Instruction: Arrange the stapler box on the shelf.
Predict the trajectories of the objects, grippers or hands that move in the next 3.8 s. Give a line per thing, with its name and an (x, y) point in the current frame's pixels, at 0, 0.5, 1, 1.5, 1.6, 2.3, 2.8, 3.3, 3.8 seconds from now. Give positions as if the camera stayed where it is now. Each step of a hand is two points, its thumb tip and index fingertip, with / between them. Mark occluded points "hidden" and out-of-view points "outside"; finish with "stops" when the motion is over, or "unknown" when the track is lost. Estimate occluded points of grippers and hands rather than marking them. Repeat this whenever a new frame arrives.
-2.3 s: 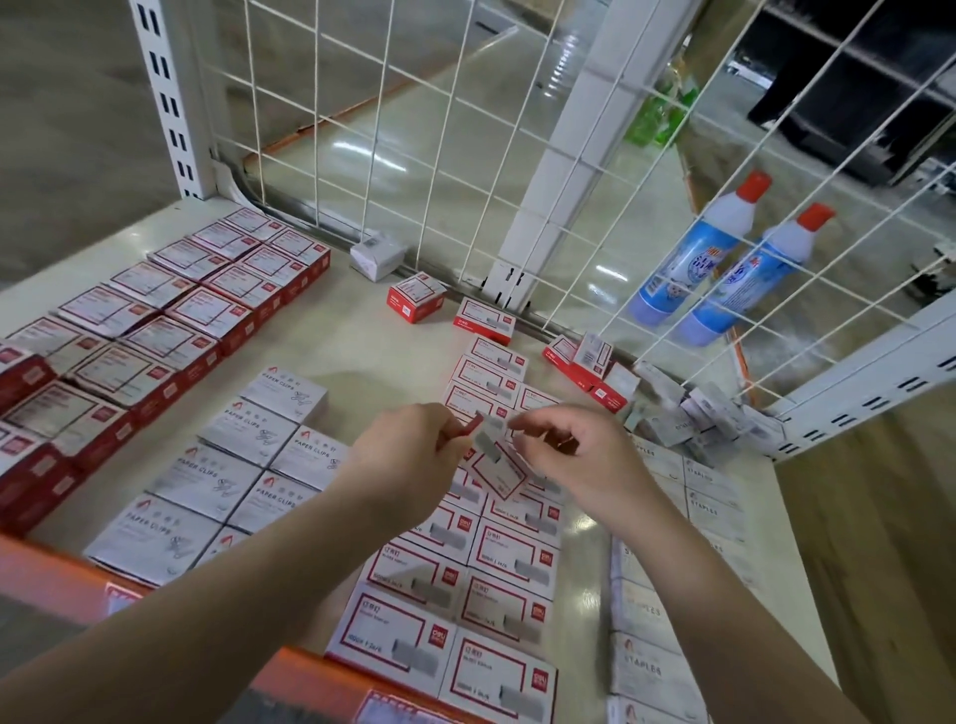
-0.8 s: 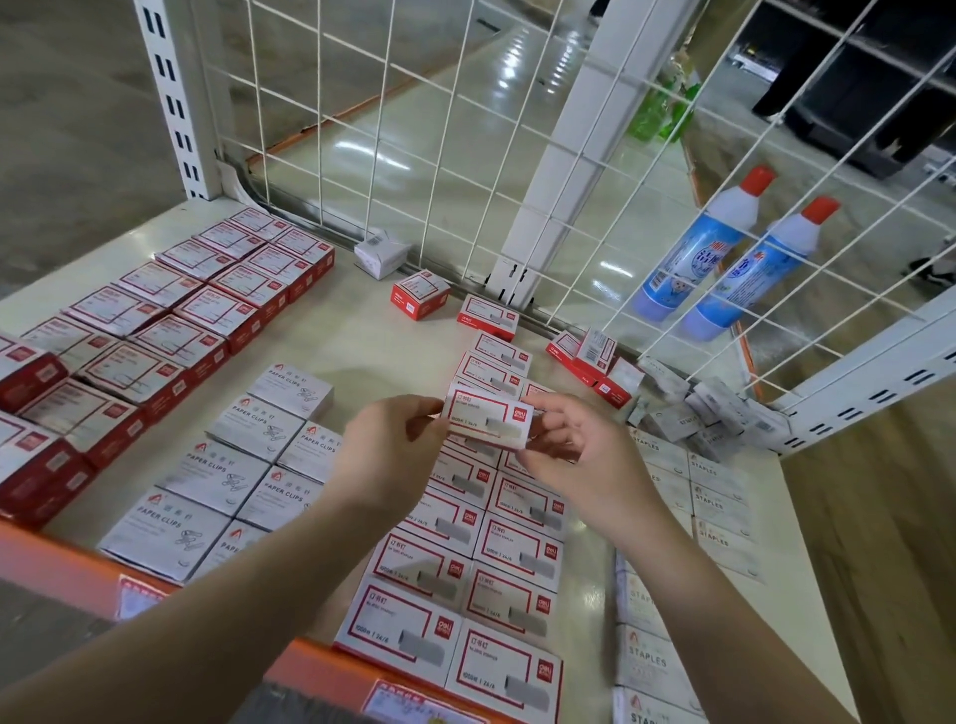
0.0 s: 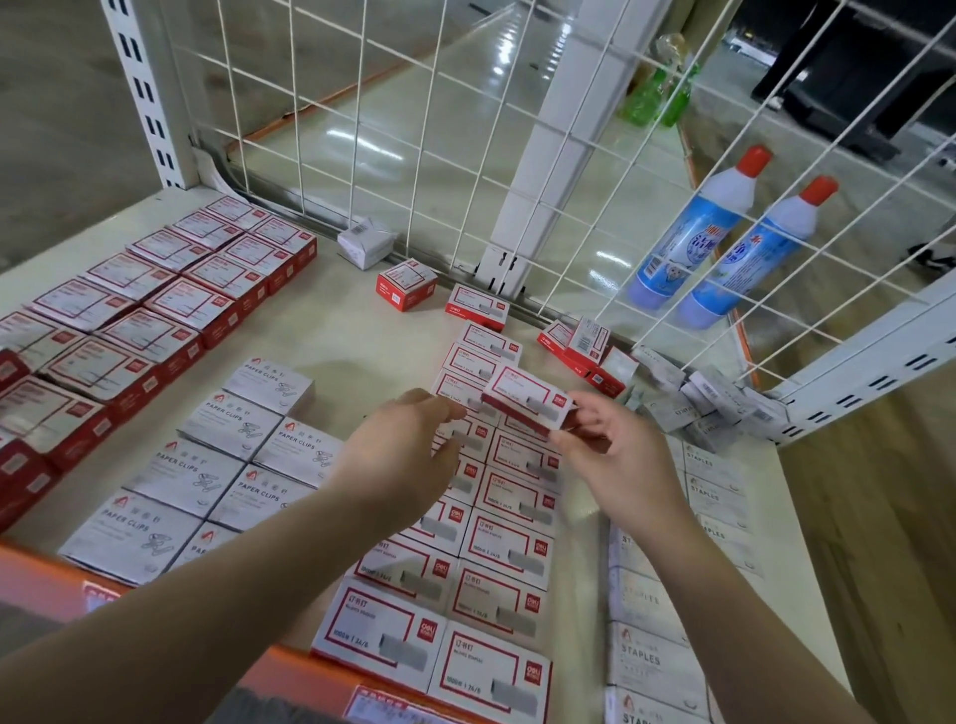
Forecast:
flat red and white staple box: (527, 399) (570, 367) (555, 364) stops
left hand: (463, 420)/(474, 385) (519, 418)/(536, 370) (520, 424)/(537, 382) (518, 421)/(537, 376) (519, 422)/(538, 377) (518, 420)/(539, 376) (526, 411)/(540, 366) stops
right hand: (550, 432)/(552, 385) (587, 394)/(577, 372) (575, 384)/(567, 356) (550, 372)/(555, 346) (550, 374)/(552, 349) (552, 375)/(553, 351) (567, 351)/(593, 345) (566, 348)/(594, 342) (607, 333)/(615, 337)

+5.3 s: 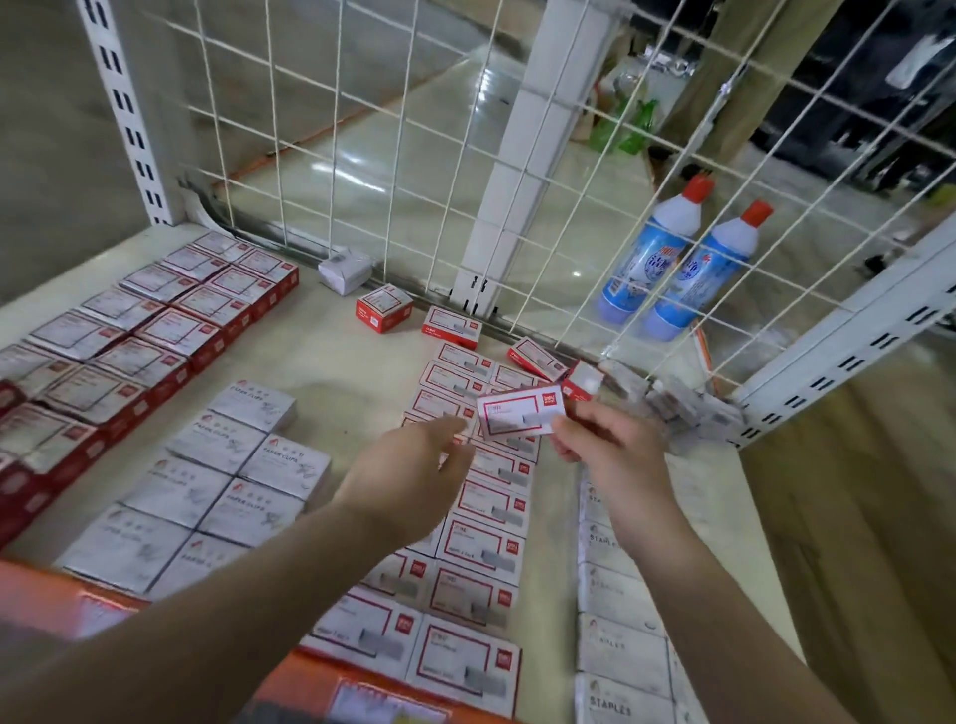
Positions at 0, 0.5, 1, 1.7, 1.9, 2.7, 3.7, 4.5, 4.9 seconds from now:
flat red and white staple box: (521, 411) (484, 436) (473, 456) (446, 494) (425, 511) (414, 526) (383, 566) stops
left hand: (472, 423)/(476, 396) (440, 431)/(454, 427) (427, 452)/(438, 425) (386, 451)/(400, 421) (380, 479)/(395, 446) (364, 563)/(349, 562) (360, 566)/(344, 550) (361, 567)/(344, 565) (355, 567)/(346, 544)
right hand: (549, 417)/(548, 412) (500, 464)/(516, 398) (495, 491)/(501, 429) (466, 523)/(467, 488) (445, 536)/(460, 481) (431, 527)/(426, 489) (408, 565)/(390, 518) stops

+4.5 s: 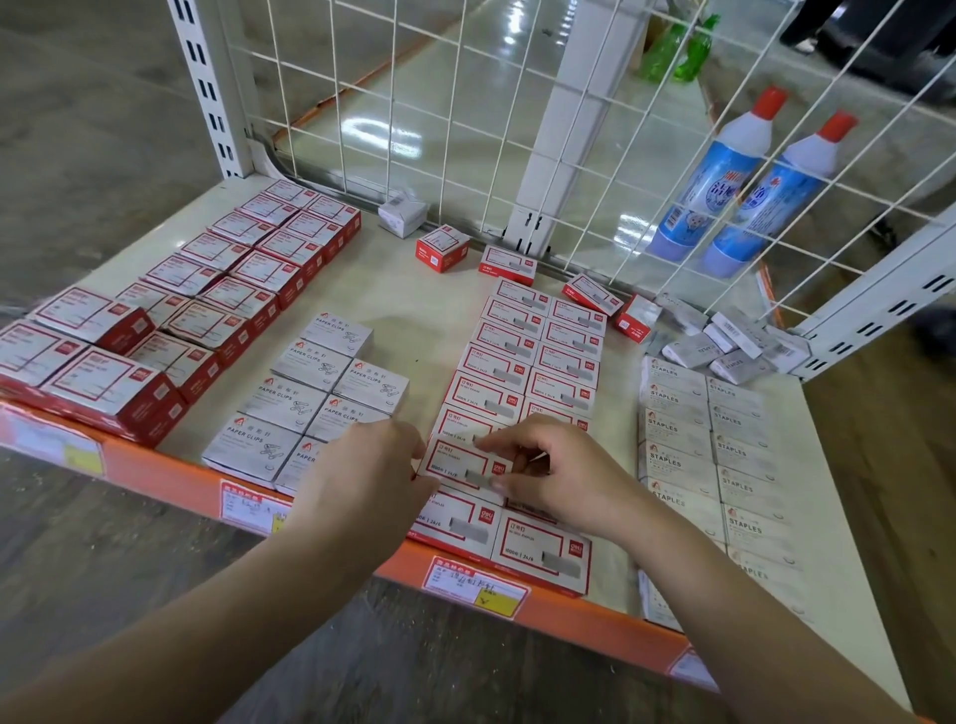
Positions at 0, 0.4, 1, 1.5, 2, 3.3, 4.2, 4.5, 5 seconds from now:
red and white paper clip box: (638, 318) (638, 318) (638, 318) (638, 318) (638, 318) (617, 374) (567, 377) (561, 371) (551, 378)
left hand: (446, 469)/(433, 465) (440, 470)/(430, 452) (531, 406)/(535, 382) (597, 412)/(606, 387) (608, 389)/(603, 396) (575, 371)/(586, 319) (550, 363)/(553, 373) (526, 366)/(532, 396) (523, 379)/(531, 359)
right hand: (485, 469)/(467, 432) (484, 470)/(467, 432) (575, 408)/(563, 394) (674, 374)/(666, 361) (656, 336)/(661, 320) (620, 380)/(627, 345) (565, 420)/(577, 359) (555, 410)/(578, 365) (558, 415)/(567, 363)

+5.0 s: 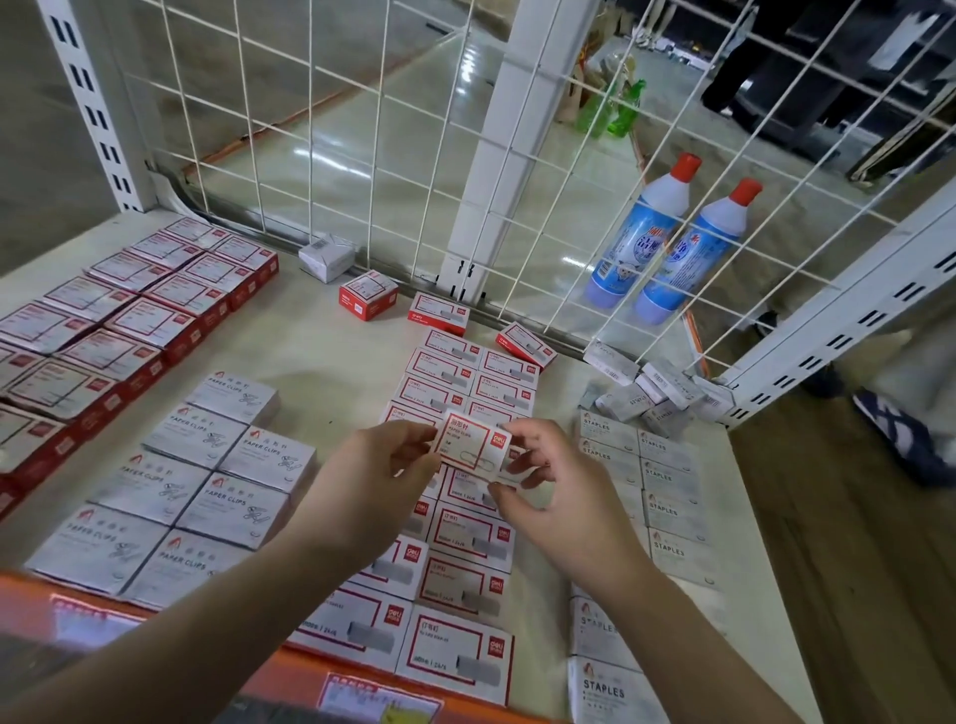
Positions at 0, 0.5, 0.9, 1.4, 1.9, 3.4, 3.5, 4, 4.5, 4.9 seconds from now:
red and white paper clip box: (472, 446) (450, 440) (396, 405) (167, 357) (10, 397) outside outside stops
left hand: (441, 448)/(452, 424) (418, 441)/(425, 411) (303, 390)/(320, 353) outside outside outside outside (207, 370)/(235, 351) (274, 363)/(262, 376) (271, 354)/(263, 376)
right hand: (479, 488)/(487, 431) (463, 479)/(466, 415) (401, 448)/(420, 400) (187, 395)/(202, 350) (31, 429)/(51, 379) (83, 405)/(65, 368) (135, 397)/(112, 372) (347, 353)/(346, 329) (367, 318)/(388, 279) (357, 310)/(377, 300)

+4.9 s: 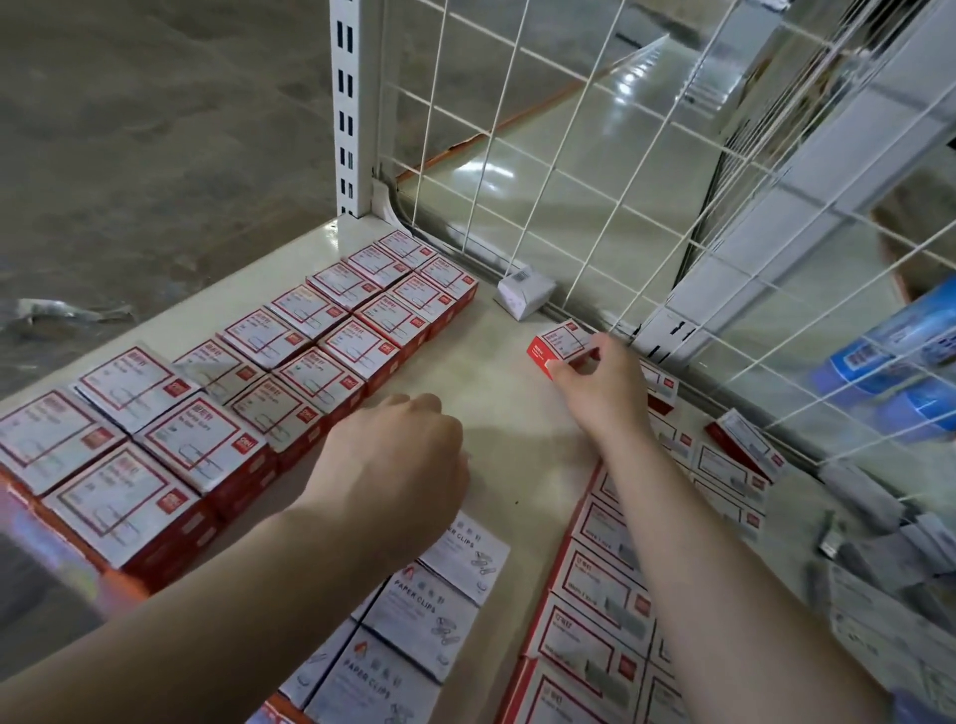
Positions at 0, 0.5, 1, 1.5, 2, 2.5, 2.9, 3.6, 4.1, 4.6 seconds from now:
red and white paper clip box: (562, 348) (561, 418) (596, 520) (557, 531) (584, 534) (576, 516) (564, 517) (462, 432) (308, 351) (240, 339)
left hand: (483, 421)/(460, 436) (470, 450)/(475, 437) (564, 500)/(552, 512) (535, 509)/(524, 522) (553, 535)/(538, 478) (520, 496)/(539, 534) (505, 497)/(516, 545) (336, 404)/(352, 367) (177, 384)/(207, 358) (179, 379)/(211, 373)
right hand: (549, 359)/(570, 350) (541, 435)/(576, 398) (571, 574)/(636, 482) (607, 579)/(608, 493) (625, 517)/(609, 485) (598, 542)/(608, 484) (568, 573)/(593, 493) (475, 453)/(481, 411) (314, 356)/(334, 325) (243, 347)/(275, 322)

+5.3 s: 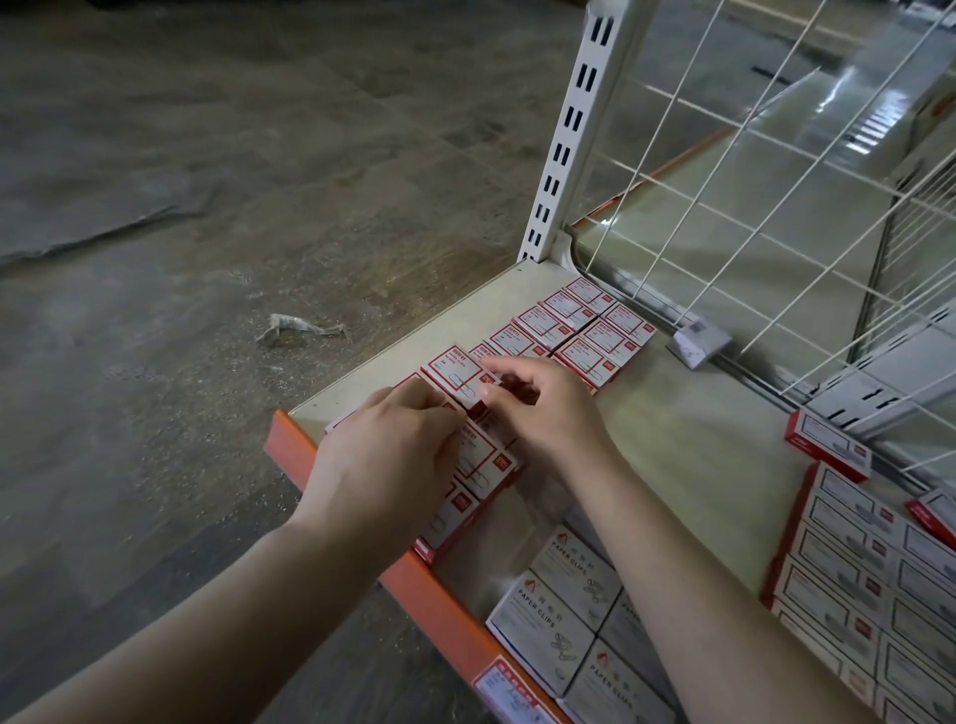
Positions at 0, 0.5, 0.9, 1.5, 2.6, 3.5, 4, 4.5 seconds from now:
small white box: (699, 342) (699, 342) (699, 342) (699, 342) (715, 451) (719, 458) (812, 553) (842, 629)
left hand: (459, 445)/(461, 446) (456, 418)/(468, 407) (545, 428)/(552, 407) (702, 459)/(661, 469) (693, 482)/(679, 479) (675, 522)/(691, 486) (779, 573)/(779, 490) (849, 614)/(846, 553)
right hand: (481, 382)/(476, 352) (487, 378)/(481, 351) (633, 398)/(609, 379) (705, 401)/(708, 350) (710, 455)/(720, 465) (728, 464)/(755, 446) (857, 554)/(850, 555) (918, 630)/(884, 616)

